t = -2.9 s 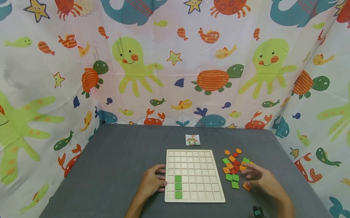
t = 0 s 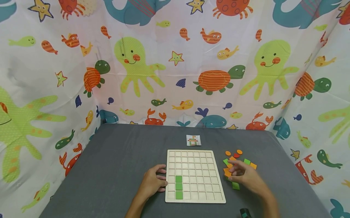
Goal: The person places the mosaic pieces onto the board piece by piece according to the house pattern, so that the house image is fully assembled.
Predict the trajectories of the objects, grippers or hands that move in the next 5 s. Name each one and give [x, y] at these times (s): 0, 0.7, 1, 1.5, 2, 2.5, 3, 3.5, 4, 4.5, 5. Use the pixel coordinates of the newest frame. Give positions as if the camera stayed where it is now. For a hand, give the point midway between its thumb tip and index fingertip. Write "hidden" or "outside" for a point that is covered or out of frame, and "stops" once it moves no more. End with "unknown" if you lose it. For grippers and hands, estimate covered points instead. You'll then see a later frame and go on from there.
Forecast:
orange square tile: [228, 174] [209, 177] [202, 180] [193, 186] [189, 190] [188, 193] stops
right hand: [228, 168] [209, 172] [201, 175] [192, 181] [188, 186] [187, 188] [187, 188] [191, 182] [207, 170] [224, 163] [236, 161]

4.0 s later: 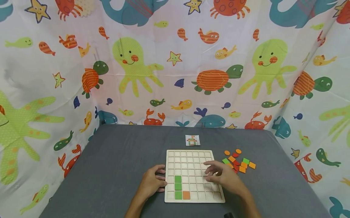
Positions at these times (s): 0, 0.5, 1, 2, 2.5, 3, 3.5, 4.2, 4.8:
orange square tile: [242, 170] hidden hidden [242, 170] [243, 172] [242, 173] [238, 171] [219, 173] [207, 178]
right hand: [206, 170] [223, 163] [235, 161] [241, 165] [244, 169] [245, 168] [239, 166] [219, 168] [207, 173]

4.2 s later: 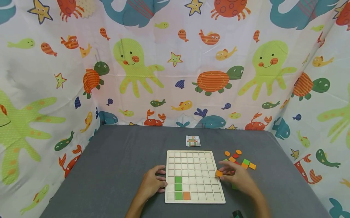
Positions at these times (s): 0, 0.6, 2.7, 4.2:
orange square tile: [219, 174] [207, 179] [194, 195] [195, 196]
right hand: [219, 169] [207, 174] [193, 189] [207, 173]

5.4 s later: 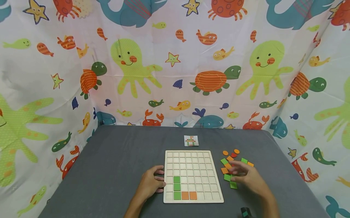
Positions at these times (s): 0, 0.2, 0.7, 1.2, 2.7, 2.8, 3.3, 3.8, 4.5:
green square tile: [233, 178] [233, 178] [233, 178] [234, 178] [220, 172] [218, 173] [209, 174] [202, 177] [199, 179]
right hand: [230, 169] [232, 170] [236, 172] [235, 173] [221, 168] [219, 168] [210, 170] [204, 173] [200, 175]

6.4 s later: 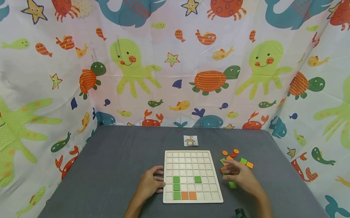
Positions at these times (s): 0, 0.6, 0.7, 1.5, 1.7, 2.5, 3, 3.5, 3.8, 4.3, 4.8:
green square tile: hidden [226, 177] [226, 177] [226, 177] [226, 177] [224, 175] [216, 176] [209, 178] [205, 180] [202, 184] [200, 186]
right hand: [222, 167] [227, 170] [226, 171] [226, 173] [226, 173] [224, 171] [217, 172] [209, 174] [205, 175] [201, 179] [200, 180]

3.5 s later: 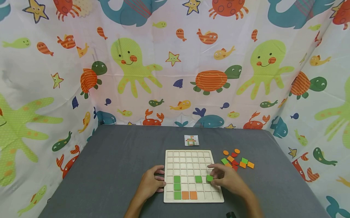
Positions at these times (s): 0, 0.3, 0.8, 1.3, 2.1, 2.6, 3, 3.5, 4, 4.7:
green square tile: [209, 178] [206, 180] [202, 183] [201, 185] stops
right hand: [210, 174] [206, 175] [202, 178] [201, 180] [199, 180] [206, 176] [216, 172] [226, 172] [230, 175] [233, 178]

